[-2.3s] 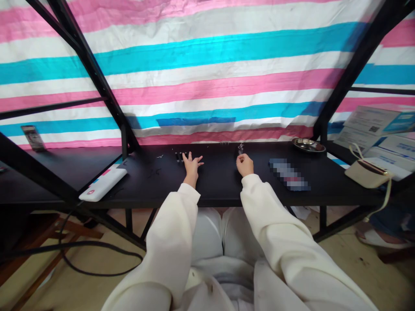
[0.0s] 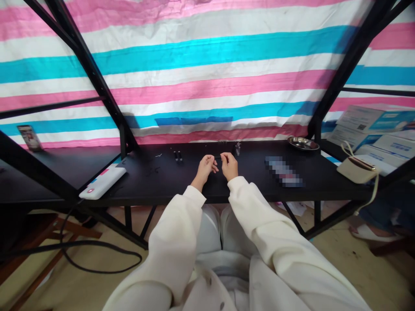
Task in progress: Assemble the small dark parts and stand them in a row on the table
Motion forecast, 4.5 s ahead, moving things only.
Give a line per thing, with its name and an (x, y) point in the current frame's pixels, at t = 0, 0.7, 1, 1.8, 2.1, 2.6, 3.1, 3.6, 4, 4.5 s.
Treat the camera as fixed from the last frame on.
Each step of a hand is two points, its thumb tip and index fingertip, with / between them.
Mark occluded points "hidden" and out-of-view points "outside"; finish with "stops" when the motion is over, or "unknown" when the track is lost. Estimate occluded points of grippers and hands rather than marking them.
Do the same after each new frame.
right hand: (223, 155)/(220, 156) (221, 156)/(218, 157) (220, 157)/(218, 157) (222, 156)/(220, 157) (221, 156)/(219, 157) (226, 154)/(224, 155) (217, 160)/(216, 160) (216, 159)/(217, 159) (214, 162)/(214, 163) (212, 166)/(213, 166)

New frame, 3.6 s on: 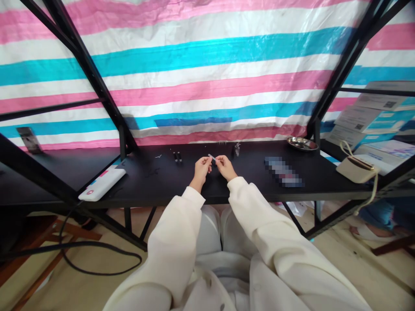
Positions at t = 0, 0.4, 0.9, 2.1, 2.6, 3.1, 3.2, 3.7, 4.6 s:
small dark tube part with silver band: (213, 158) (212, 159) (214, 164) (236, 154) (237, 155) hidden hidden hidden hidden
small dark tube part with silver band: (180, 156) (180, 156) (180, 156) (180, 156) (180, 156) (180, 156) (179, 156) (179, 153) (215, 160)
right hand: (215, 160)/(216, 160) (214, 163)/(214, 164) (212, 166)/(213, 166) (235, 157)/(236, 157) (236, 159)/(240, 158) (222, 157)/(222, 157) (222, 158)/(222, 158) (220, 159)/(220, 159) (221, 156)/(223, 161)

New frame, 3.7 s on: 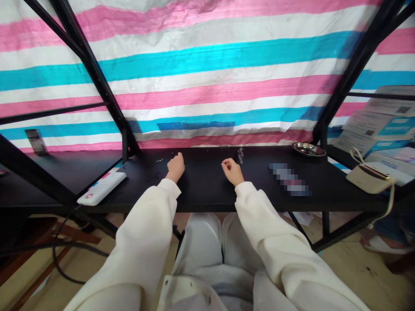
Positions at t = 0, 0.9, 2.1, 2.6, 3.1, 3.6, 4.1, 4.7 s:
small dark tube part with silver band: (180, 157) (218, 166) (214, 166) (218, 170) (233, 160) (239, 159) (242, 161) (242, 161)
left hand: (182, 162)/(181, 157) (216, 163)/(213, 164) (208, 162)/(210, 168) (218, 167)/(216, 170) (211, 165)/(212, 168) (212, 167)/(214, 169) (213, 167)/(215, 169) (199, 164)/(192, 158)
right hand: (223, 164)/(223, 164) (223, 162)/(225, 167) (220, 170)/(220, 169) (217, 172)/(218, 174) (230, 162)/(231, 164) (236, 161)/(236, 163) (241, 163)/(241, 163) (239, 165)/(243, 164)

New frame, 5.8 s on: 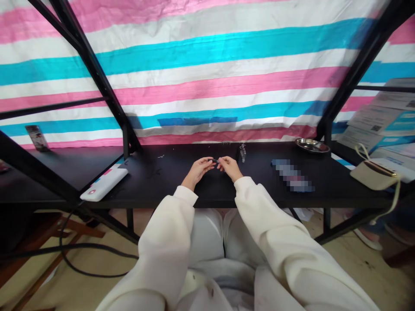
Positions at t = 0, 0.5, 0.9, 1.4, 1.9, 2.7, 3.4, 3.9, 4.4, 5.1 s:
small dark tube part with silver band: (215, 162) (217, 162) (218, 160) (219, 161) (218, 168) (241, 159) stops
left hand: (212, 162)/(212, 159) (214, 163)/(213, 161) (211, 161)/(210, 160) (210, 159)/(206, 161) (217, 167)/(214, 167) (211, 160)/(208, 164) (211, 160)/(208, 164) (218, 170)/(219, 164) (233, 169)/(238, 155) (227, 161)/(227, 161)
right hand: (219, 158)/(219, 161) (219, 160)/(221, 162) (222, 159)/(223, 160) (221, 166)/(221, 166) (215, 171)/(216, 172) (237, 163)/(236, 164) (241, 164)/(247, 161) (243, 165)/(247, 161) (242, 165)/(247, 162) (242, 163)/(243, 164)

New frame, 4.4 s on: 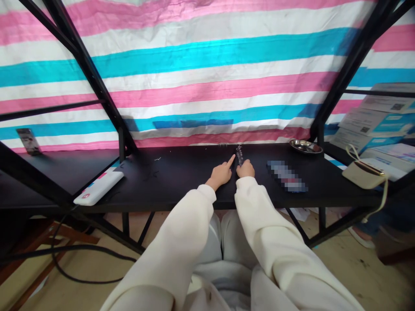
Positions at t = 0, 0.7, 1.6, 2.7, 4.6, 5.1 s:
small dark tube part with silver band: (241, 161) (240, 160) (225, 162) (222, 163) hidden (173, 158)
left hand: (230, 171)/(234, 156) (224, 163)/(224, 163) (219, 160)/(218, 154) (221, 159)/(220, 160) (185, 167)/(183, 165) (232, 167)/(237, 154)
right hand: (239, 166)/(243, 163) (238, 165)/(240, 165) (228, 166)/(225, 164) (224, 165)/(224, 163) (241, 163)/(241, 162) (239, 166)/(242, 164)

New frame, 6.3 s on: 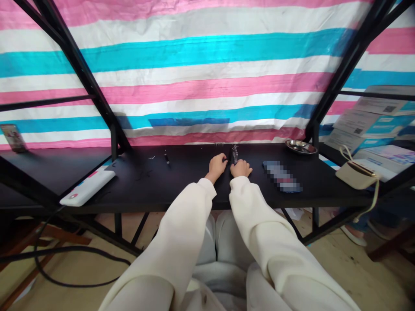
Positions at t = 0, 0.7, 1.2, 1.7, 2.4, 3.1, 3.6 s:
small dark tube part with clear end: hidden (235, 159) (219, 162) (217, 163) (215, 166) stops
thin dark rod part: (227, 160) (203, 160) (206, 159) (209, 161) (209, 163) (208, 162) (205, 162)
left hand: (226, 161)/(227, 159) (204, 161)/(201, 159) (205, 160)/(202, 159) (208, 161)/(206, 160) (209, 162)/(207, 160) (209, 160)/(205, 157) (210, 164)/(206, 167)
right hand: (234, 165)/(237, 163) (234, 164)/(237, 162) (222, 166)/(223, 167) (222, 167)/(222, 168) (216, 166)/(217, 166) (212, 166)/(213, 167) (212, 168)/(212, 168)

